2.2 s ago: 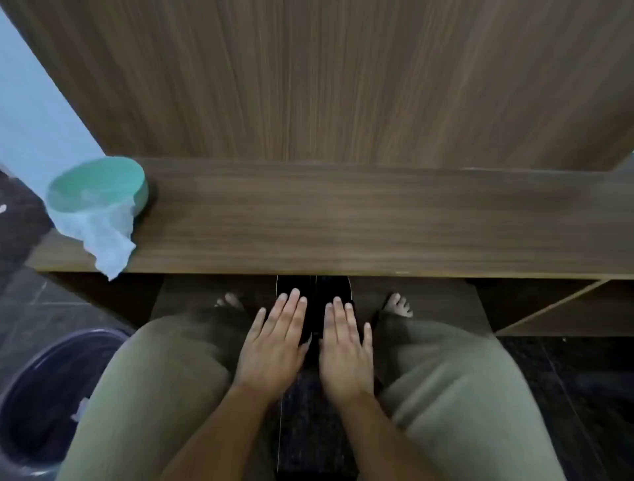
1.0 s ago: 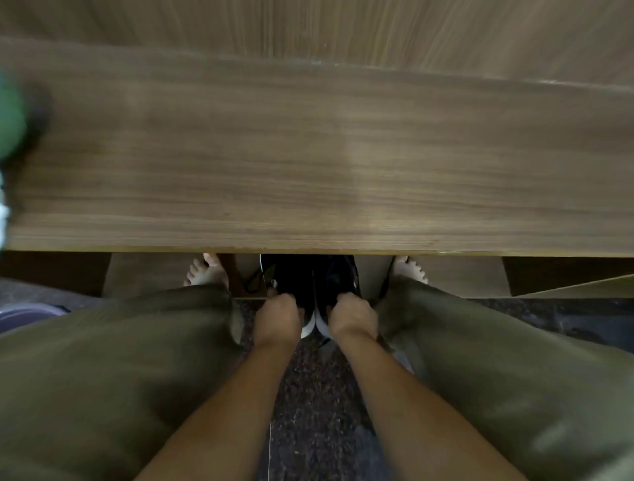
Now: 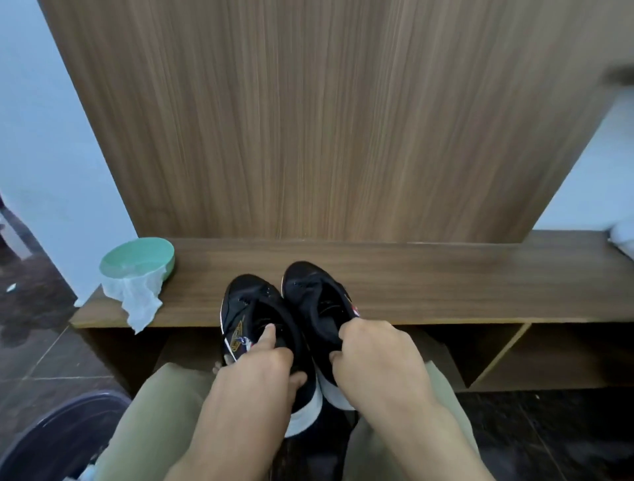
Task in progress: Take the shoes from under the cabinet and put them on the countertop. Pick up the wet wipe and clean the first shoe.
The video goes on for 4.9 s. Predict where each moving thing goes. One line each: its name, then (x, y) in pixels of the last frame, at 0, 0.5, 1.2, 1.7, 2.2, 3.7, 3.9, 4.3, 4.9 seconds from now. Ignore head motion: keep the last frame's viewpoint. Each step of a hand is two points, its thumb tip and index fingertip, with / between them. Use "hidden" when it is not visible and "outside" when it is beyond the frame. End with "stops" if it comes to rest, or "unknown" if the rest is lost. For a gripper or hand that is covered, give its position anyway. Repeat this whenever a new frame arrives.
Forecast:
black sneaker with white sole: (266, 342) (282, 277) (283, 271) stops
black sneaker with white sole: (321, 322) (324, 267) (323, 267) (323, 267) (323, 267) (323, 267) (325, 267) (331, 264) (329, 265)
white wet wipe: (140, 299) (140, 299) (140, 299) (140, 299) (141, 291) (355, 280) (377, 296) (347, 273) (343, 271)
left hand: (304, 355)/(280, 375) (284, 307)/(286, 304) (300, 310)/(290, 292) (189, 268)/(178, 254) (135, 299)/(111, 281) (344, 277)/(348, 260) (346, 302)/(332, 290) (338, 276)/(340, 279) (329, 278)/(335, 280)
right hand: (336, 348)/(347, 358) (319, 281)/(325, 287) (318, 293)/(326, 280) (250, 268)/(251, 249) (153, 270)/(153, 274) (358, 270)/(350, 261) (383, 280)/(374, 276) (355, 276)/(348, 257) (343, 295)/(337, 272)

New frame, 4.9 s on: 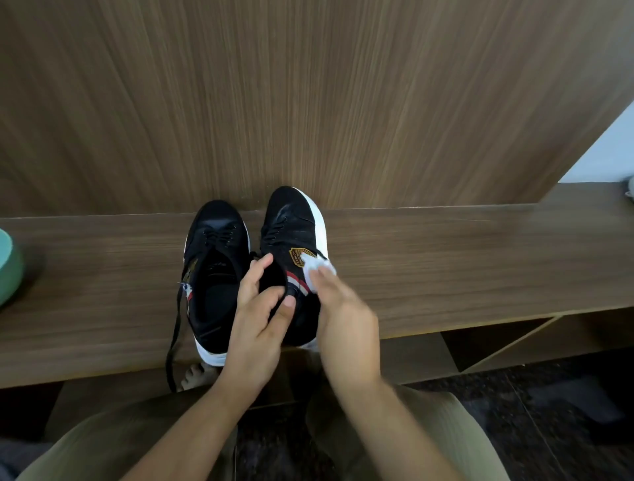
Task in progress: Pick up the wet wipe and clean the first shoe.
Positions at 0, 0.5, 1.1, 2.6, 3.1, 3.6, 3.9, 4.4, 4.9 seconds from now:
black sneaker with white sole: (293, 263) (296, 265) (293, 261) (300, 268) (294, 265) (292, 267) (294, 267) (300, 275) (297, 313)
white wet wipe: (316, 269) (328, 244) (320, 256) (345, 299) (298, 314) (341, 296) (351, 306) (391, 301) (365, 253)
left hand: (292, 298)/(302, 299) (292, 299)/(290, 285) (290, 304)/(289, 264) (320, 332)/(308, 297) (294, 323)/(280, 318) (293, 322)/(275, 322) (298, 324)/(286, 315) (279, 263)/(278, 241) (295, 246)/(292, 265)
right hand: (316, 315)/(306, 280) (342, 245)/(333, 234) (327, 298)/(317, 266) (341, 294)/(345, 274) (311, 311)/(300, 282) (336, 279)/(325, 270) (335, 289)/(331, 297) (352, 285)/(351, 278) (320, 225)/(320, 225)

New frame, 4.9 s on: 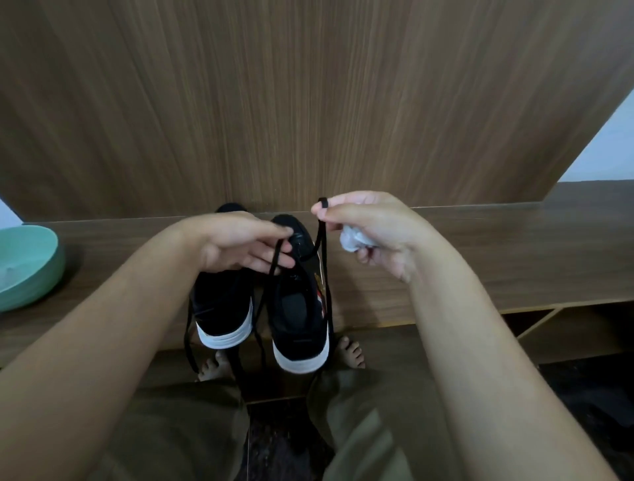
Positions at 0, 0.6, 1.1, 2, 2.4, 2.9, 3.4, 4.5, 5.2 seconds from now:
black sneaker with white sole: (297, 296) (300, 316) (292, 308) (293, 298) (294, 297) (297, 298) (294, 295) (291, 284) (294, 280)
white wet wipe: (355, 238) (335, 225) (333, 289) (313, 300) (351, 306) (354, 329) (333, 299) (324, 297) (362, 280)
left hand: (294, 235)/(293, 253) (319, 235)/(332, 240) (283, 179)/(299, 169) (280, 290)/(282, 277) (276, 281)/(275, 264) (295, 285)/(307, 282) (291, 318)/(293, 320) (339, 359)/(309, 328) (329, 330)/(312, 333)
right hand: (313, 213)/(314, 213) (304, 194)/(301, 206) (301, 254)/(294, 263) (302, 302)/(289, 283) (325, 279)/(329, 280) (323, 294)/(328, 305) (301, 265)/(304, 278) (317, 292)/(302, 291) (369, 264)/(359, 259)

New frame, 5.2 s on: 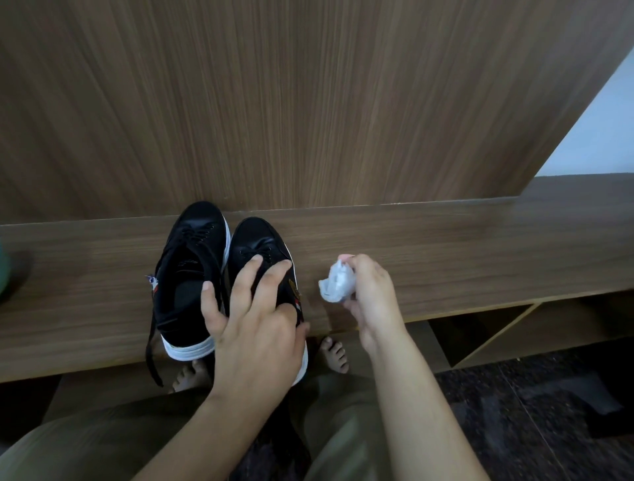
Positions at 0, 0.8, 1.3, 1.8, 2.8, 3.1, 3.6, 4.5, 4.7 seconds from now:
black sneaker with white sole: (266, 283) (286, 277) (287, 275) (275, 279) (243, 273) (244, 275) (245, 272) (253, 277) (266, 294)
white wet wipe: (338, 282) (305, 220) (299, 246) (280, 309) (265, 256) (303, 236) (279, 244) (324, 226) (313, 275)
left hand: (303, 336)/(284, 340) (264, 305)/(261, 315) (265, 304)/(259, 317) (240, 300)/(236, 318) (218, 270)/(210, 283) (212, 270)/(202, 290) (215, 267)/(203, 287) (229, 284)/(209, 298) (239, 305)/(221, 311)
right hand: (345, 264)/(334, 259) (316, 222)/(305, 212) (313, 249)/(298, 242) (300, 317)/(283, 312) (283, 263)/(267, 247) (325, 253)/(307, 233) (300, 262)/(276, 241) (335, 241)/(320, 223) (334, 296)/(309, 278)

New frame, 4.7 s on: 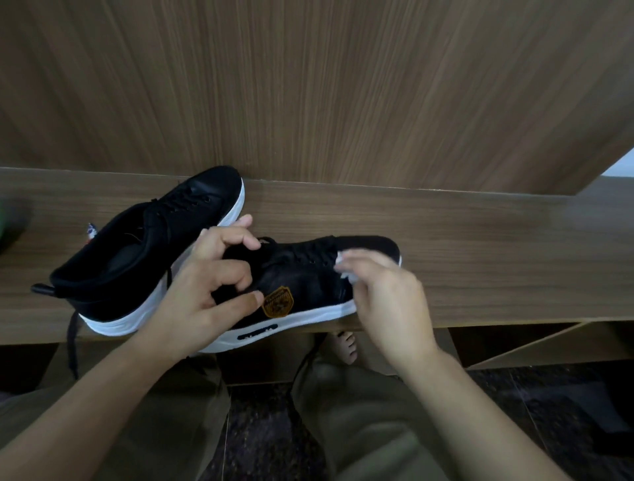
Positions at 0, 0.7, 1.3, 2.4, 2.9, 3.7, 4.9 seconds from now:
black sneaker with white sole: (295, 288) (306, 257) (300, 254) (293, 250) (291, 250) (303, 246) (306, 252)
white wet wipe: (345, 266) (349, 308) hidden (281, 353) (321, 349) (352, 314) (331, 280)
left hand: (263, 297)/(241, 302) (311, 310)/(304, 241) (337, 340)/(321, 265) (263, 349)/(269, 261) (258, 356)/(268, 258) (299, 330)/(277, 249) (292, 346)/(268, 272)
right hand: (366, 293)/(341, 270) (360, 321)/(343, 306) (351, 335)/(337, 309) (289, 358)/(284, 365) (311, 349)/(314, 343) (353, 316)/(353, 301) (335, 284)/(331, 225)

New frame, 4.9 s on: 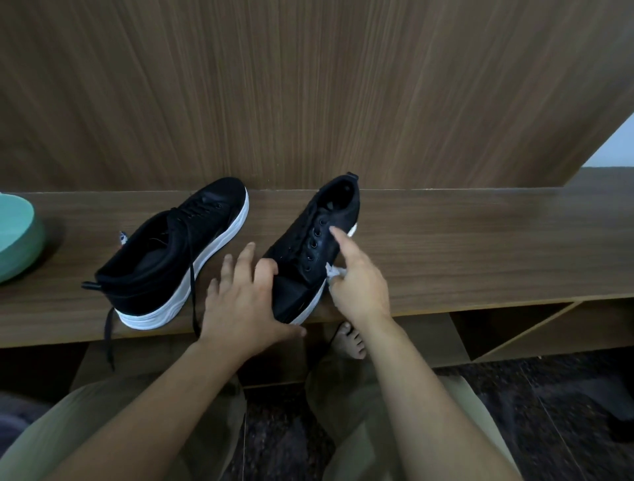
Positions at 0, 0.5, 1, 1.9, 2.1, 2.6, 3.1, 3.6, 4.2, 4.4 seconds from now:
black sneaker with white sole: (310, 248) (297, 243) (277, 242) (285, 247) (275, 242) (301, 218) (303, 232) (310, 237) (330, 242) (325, 252)
white wet wipe: (334, 272) (321, 260) (285, 224) (302, 202) (291, 221) (294, 269) (327, 209) (355, 179) (418, 251) (408, 270)
left hand: (302, 334)/(277, 269) (292, 317)/(266, 265) (279, 312)/(258, 266) (280, 322)/(261, 269) (273, 310)/(258, 263) (316, 282)/(290, 203) (317, 307)/(295, 219) (303, 320)/(299, 228) (289, 256)/(320, 202) (296, 273)/(317, 213)
right hand: (338, 275)/(331, 222) (322, 277)/(303, 249) (310, 236)/(287, 218) (324, 209)/(304, 200) (308, 248)/(285, 222) (304, 252)/(291, 232) (337, 233)/(326, 200) (367, 190)/(348, 176) (419, 258)/(409, 243) (406, 276)/(398, 263)

